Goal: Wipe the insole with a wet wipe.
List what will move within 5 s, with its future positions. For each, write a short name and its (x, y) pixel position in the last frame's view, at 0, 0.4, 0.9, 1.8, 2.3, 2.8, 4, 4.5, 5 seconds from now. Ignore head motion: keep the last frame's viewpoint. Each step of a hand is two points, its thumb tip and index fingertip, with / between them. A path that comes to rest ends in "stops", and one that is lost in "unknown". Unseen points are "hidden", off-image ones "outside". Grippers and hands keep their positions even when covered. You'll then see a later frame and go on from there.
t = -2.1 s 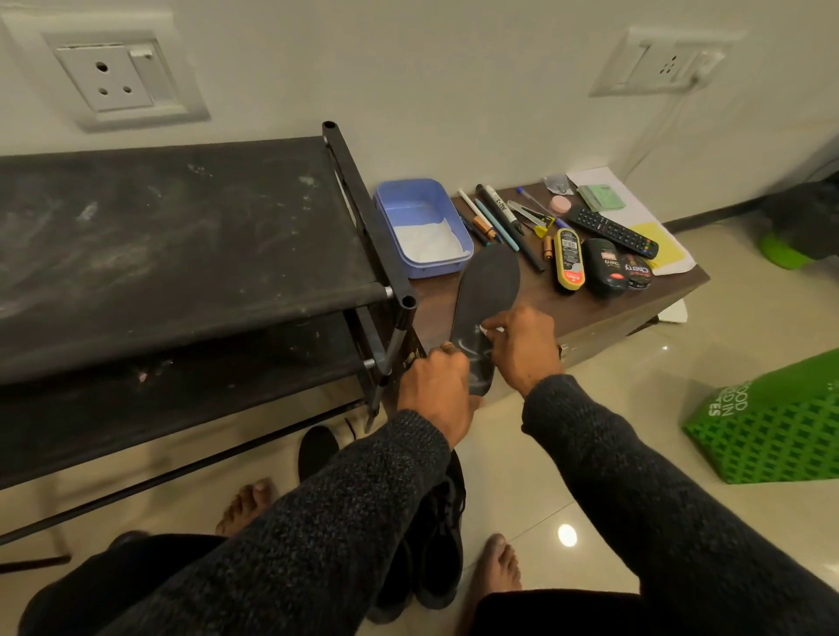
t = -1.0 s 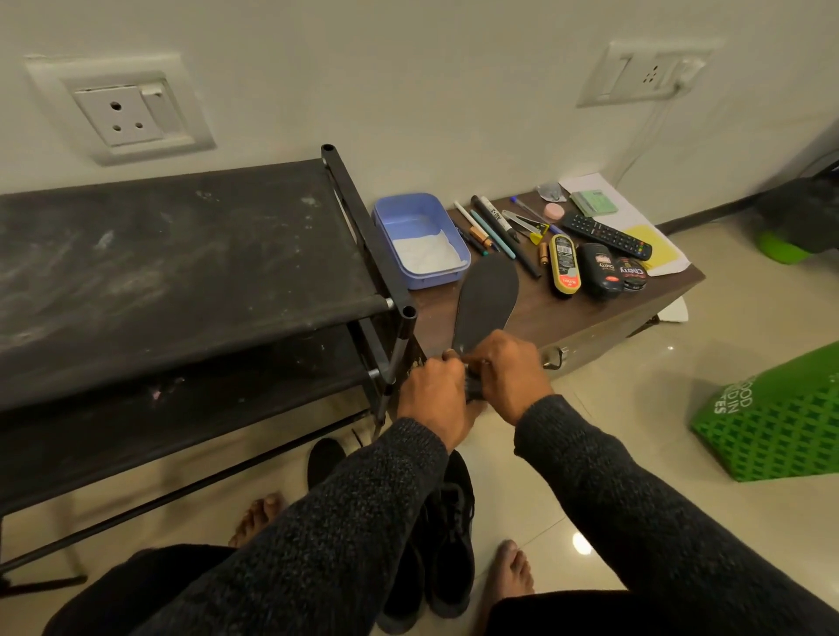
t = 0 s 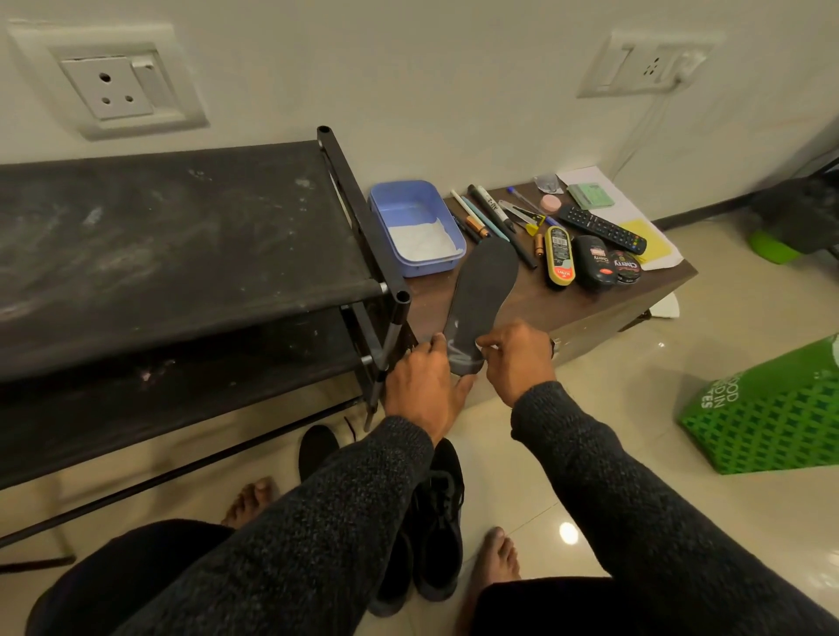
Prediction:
crumpled white wet wipe: (481, 346) (459, 372) (466, 304) (477, 334) (446, 368) (480, 325) (440, 334) (480, 318) (443, 358)
left hand: (475, 368)/(438, 328) (460, 371)/(437, 320) (466, 369)/(439, 347) (469, 375)/(438, 339) (452, 373)/(432, 335) (472, 374)/(432, 340) (458, 373)/(432, 341) (478, 372)/(433, 331) (464, 370)/(437, 334)
right hand: (487, 345)/(478, 339) (473, 374)/(461, 370) (478, 314)/(469, 305) (486, 333)/(480, 326) (456, 369)/(443, 365) (489, 324)/(483, 317) (450, 341)/(441, 331) (488, 319)/(479, 310) (452, 357)/(443, 352)

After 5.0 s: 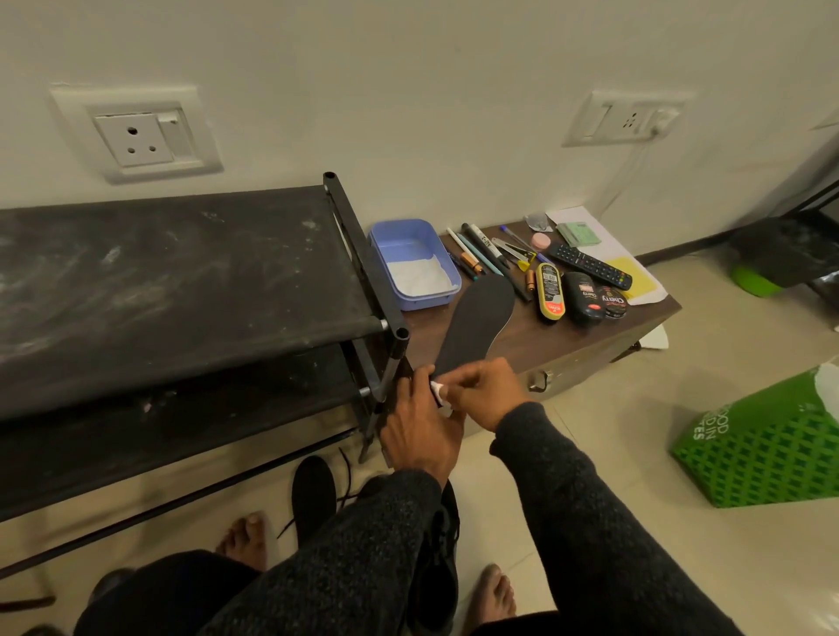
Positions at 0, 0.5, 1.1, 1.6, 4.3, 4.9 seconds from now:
plain black insole: (472, 334) (460, 353) (458, 347) (454, 359) (267, 509) (267, 509)
black insole with white scribbles: (111, 584) (111, 584) (111, 584) (111, 584) (111, 584) outside
crumpled white wet wipe: (439, 391) (511, 353) (499, 352) stops
left hand: (459, 403)/(433, 367) (470, 421)/(426, 388) (435, 412)/(435, 402) (447, 425)/(438, 415) outside outside
right hand: (448, 390)/(440, 385) (516, 361)/(515, 347) (510, 353)/(516, 354) (499, 396)/(497, 407) outside outside

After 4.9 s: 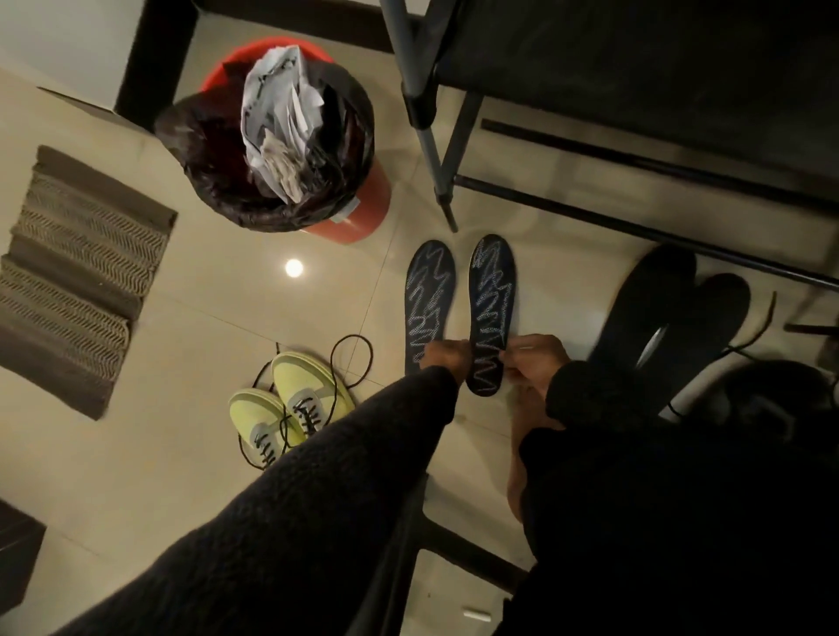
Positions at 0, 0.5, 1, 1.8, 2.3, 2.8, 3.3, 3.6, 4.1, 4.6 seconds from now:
black insole with white scribbles: (490, 315) (563, 301) outside hidden outside outside outside outside outside outside
left hand: (465, 343)/(471, 357) (529, 293)/(542, 303) outside unknown
right hand: (500, 356)/(498, 352) (594, 314)/(586, 322) outside unknown

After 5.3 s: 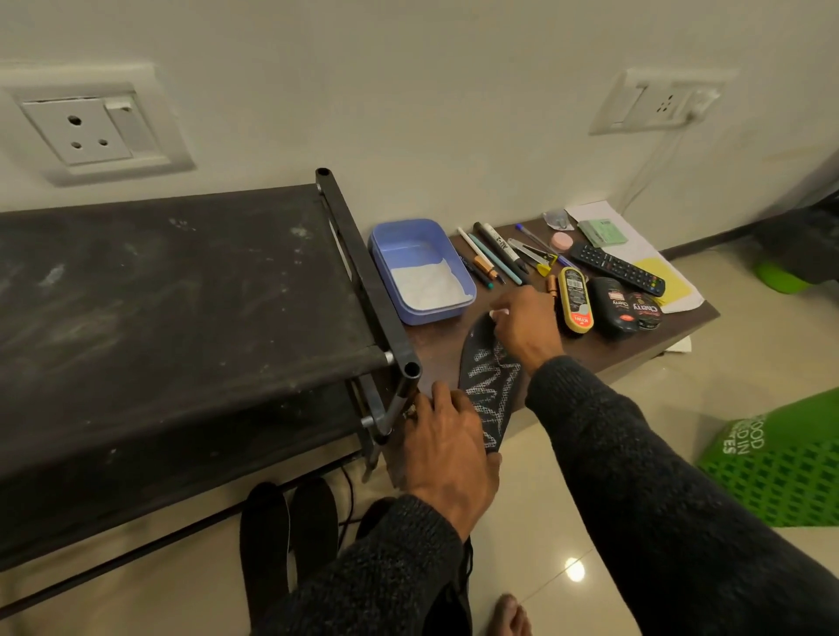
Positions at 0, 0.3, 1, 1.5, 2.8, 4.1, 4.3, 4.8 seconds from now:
crumpled white wet wipe: (498, 313) (500, 315) (503, 318) (513, 376) (509, 379) (489, 339) (486, 367) (502, 328)
right hand: (499, 317)/(495, 308) (471, 346)/(470, 356) (519, 325)/(500, 315) (523, 377)/(507, 369) (514, 384)/(506, 377) (505, 347)/(492, 335) (502, 369)/(491, 363) (510, 327)/(503, 311)

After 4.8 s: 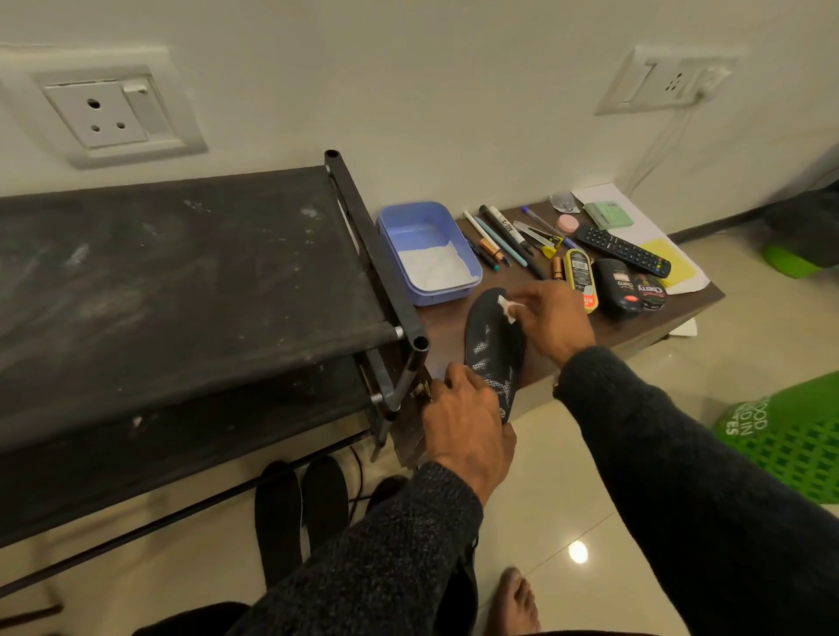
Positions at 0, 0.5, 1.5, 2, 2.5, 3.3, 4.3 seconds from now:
crumpled white wet wipe: (507, 308) (485, 317) (484, 308) (465, 374) (512, 335) (506, 357) (494, 346)
left hand: (508, 424)/(460, 371) (496, 464)/(459, 373) (489, 439)/(457, 384) (490, 436)/(458, 394) (492, 435)/(447, 376) (493, 428)/(451, 381) (483, 418)/(448, 382)
right hand: (516, 307)/(508, 292) (502, 324)/(485, 314) (498, 315)/(482, 303) (484, 376)/(469, 368) (529, 347)/(512, 331) (520, 355)/(509, 346) (510, 347)/(496, 339)

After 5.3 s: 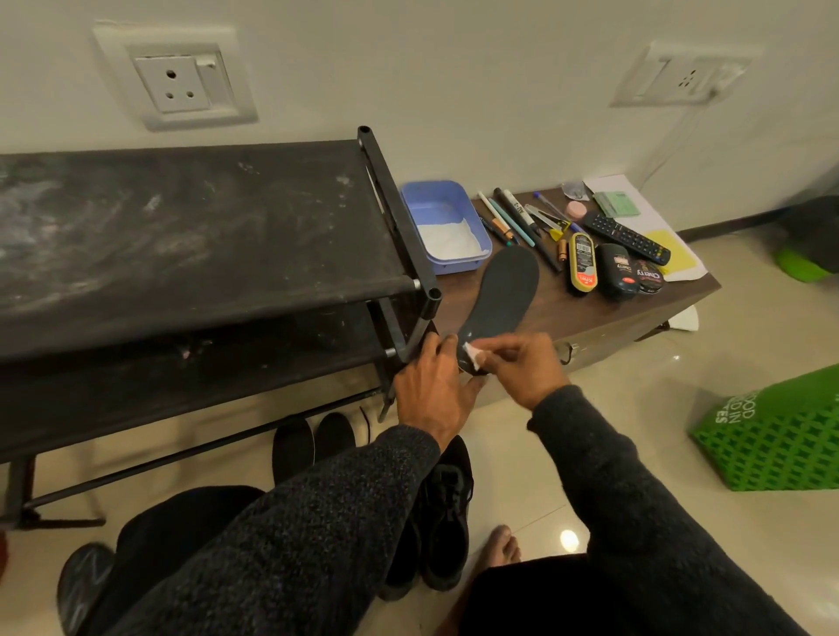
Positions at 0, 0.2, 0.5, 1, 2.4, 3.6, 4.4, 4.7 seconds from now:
crumpled white wet wipe: (473, 354) (514, 311) (518, 302) (510, 312) hidden (493, 347) (511, 326) (518, 318)
left hand: (485, 372)/(454, 335) (486, 376)/(451, 329) (484, 374)/(451, 333) (485, 373)/(453, 333) (468, 373)/(450, 340) (480, 373)/(451, 335) (471, 376)/(453, 338) (491, 369)/(453, 331)
right hand: (486, 357)/(475, 346) (520, 313)/(517, 300) (527, 306)/(533, 292) (513, 318)/(510, 309) (468, 370)/(457, 371) (501, 348)/(492, 345) (452, 354)/(445, 359) (519, 321)/(522, 316)

